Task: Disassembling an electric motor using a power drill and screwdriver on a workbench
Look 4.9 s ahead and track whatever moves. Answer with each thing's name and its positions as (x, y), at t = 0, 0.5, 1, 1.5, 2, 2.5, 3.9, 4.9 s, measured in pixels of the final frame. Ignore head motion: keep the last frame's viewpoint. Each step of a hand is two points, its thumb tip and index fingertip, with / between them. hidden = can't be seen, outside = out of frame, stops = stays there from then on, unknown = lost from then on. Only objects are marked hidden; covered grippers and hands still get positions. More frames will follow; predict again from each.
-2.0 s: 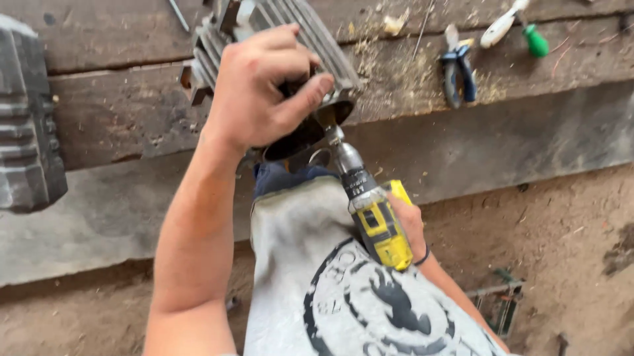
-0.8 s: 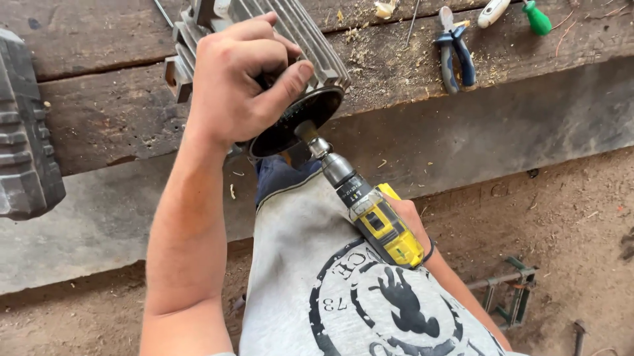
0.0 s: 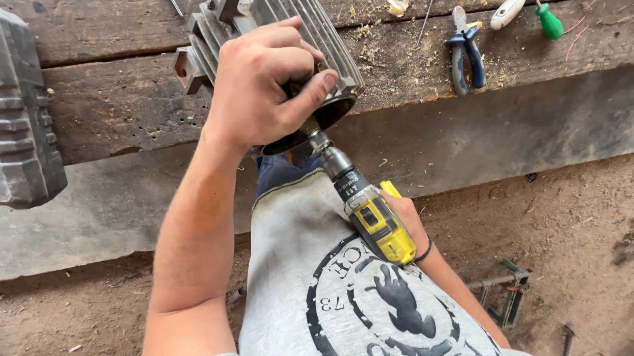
yellow and black cordless drill: (369, 210) (363, 207) (366, 209) (359, 209) (368, 210) (335, 213) (346, 191) (354, 192)
grey finned electric motor housing: (271, 57) (274, 57) (275, 60) (275, 60) (280, 61) (289, 62) (273, 82) (273, 82)
left hand: (335, 72)/(305, 87) (337, 81)/(302, 98) (337, 82)/(305, 96) (337, 83)/(305, 99) (350, 105)/(322, 116) (365, 132)/(332, 136) (353, 161)/(347, 156) (356, 160)/(353, 160)
right hand: (364, 216)/(366, 201) (360, 214)/(362, 195) (365, 209)/(368, 201) (356, 216)/(358, 198) (361, 206)/(369, 200) (335, 202)/(340, 186) (334, 189)/(339, 181) (343, 190)/(352, 188)

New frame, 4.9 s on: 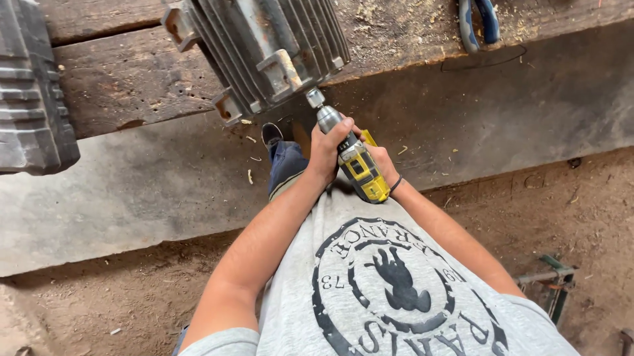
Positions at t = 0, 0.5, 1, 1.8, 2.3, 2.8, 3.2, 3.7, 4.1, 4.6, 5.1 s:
yellow and black cordless drill: (358, 163) (369, 163) (356, 164) (345, 160) (346, 158) (360, 155) (365, 157) (369, 161) (370, 157) (364, 158) (368, 164)
left hand: (352, 121)/(350, 123) (368, 116)/(367, 117) (347, 118)/(346, 121) (336, 115)/(338, 118) (341, 110)/(340, 109) (360, 104)/(358, 102) (363, 107)/(360, 106) (369, 109)/(362, 109) (366, 103)/(360, 107) (354, 100)/(351, 108) (346, 102)/(358, 115)
right hand: (349, 166)/(358, 163) (363, 162)/(373, 158) (350, 166)/(358, 161) (340, 162)/(343, 155) (344, 155)/(344, 140) (359, 151)/(365, 136) (363, 151)/(369, 143) (368, 152)/(375, 147) (366, 153)/(374, 142) (360, 155)/(367, 145) (364, 160)/(369, 150)

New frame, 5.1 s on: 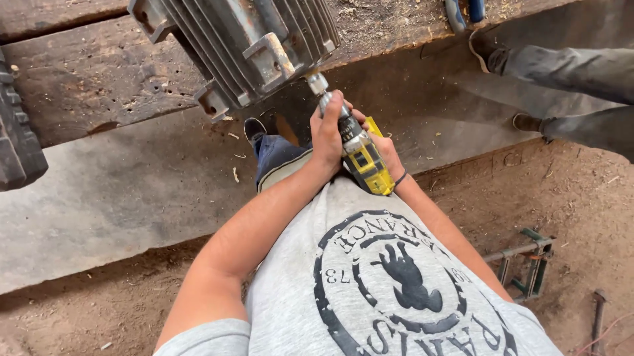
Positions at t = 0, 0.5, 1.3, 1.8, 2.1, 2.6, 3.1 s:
left hand: (337, 92)/(349, 105) (342, 90)/(348, 102) (333, 89)/(338, 98) (339, 88)/(340, 96) (339, 92)/(338, 98) (342, 89)/(340, 94) (343, 86)/(341, 91)

